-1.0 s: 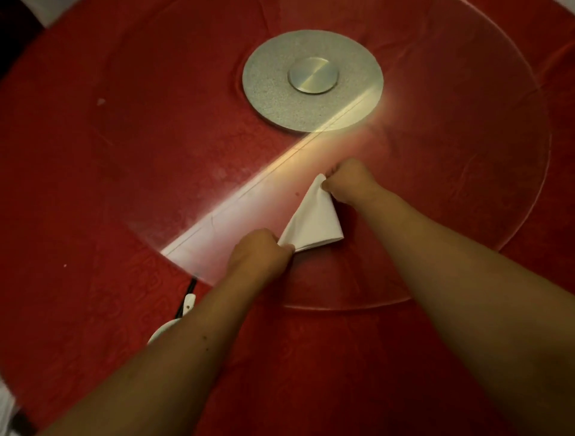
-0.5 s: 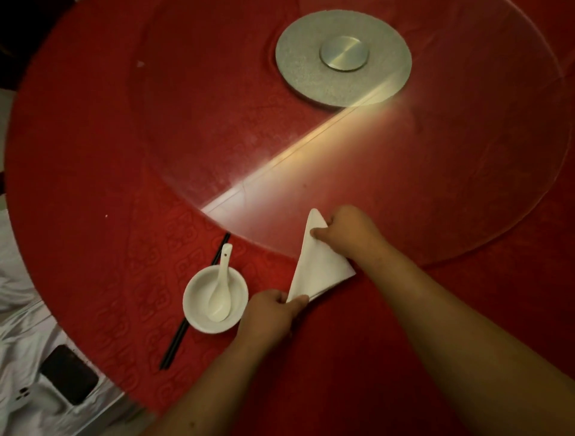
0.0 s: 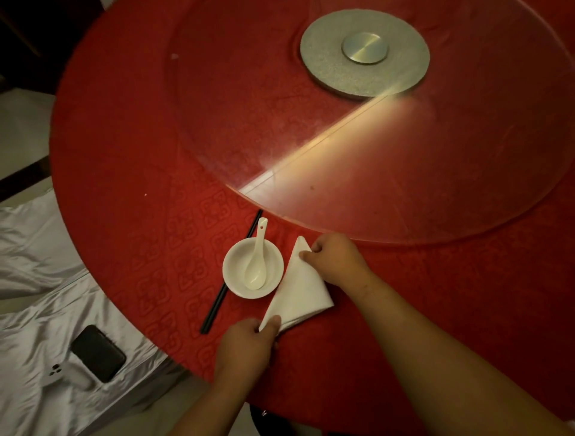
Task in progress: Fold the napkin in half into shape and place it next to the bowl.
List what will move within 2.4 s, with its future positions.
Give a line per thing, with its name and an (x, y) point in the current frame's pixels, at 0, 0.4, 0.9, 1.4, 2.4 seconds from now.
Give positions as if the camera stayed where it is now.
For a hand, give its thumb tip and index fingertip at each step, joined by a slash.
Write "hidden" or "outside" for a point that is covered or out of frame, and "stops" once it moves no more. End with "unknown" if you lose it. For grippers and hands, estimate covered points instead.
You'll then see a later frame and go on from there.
white folded napkin: (299, 292) (288, 292) (283, 292) (280, 293) (280, 296)
left hand: (274, 313)/(271, 342) (264, 313)/(256, 342) (265, 321)/(260, 315) (259, 364)/(248, 323) (259, 360)/(249, 330)
right hand: (302, 253)/(318, 258) (287, 251)/(302, 257) (286, 256)/(300, 259) (288, 251)/(301, 256) (294, 264)/(287, 242)

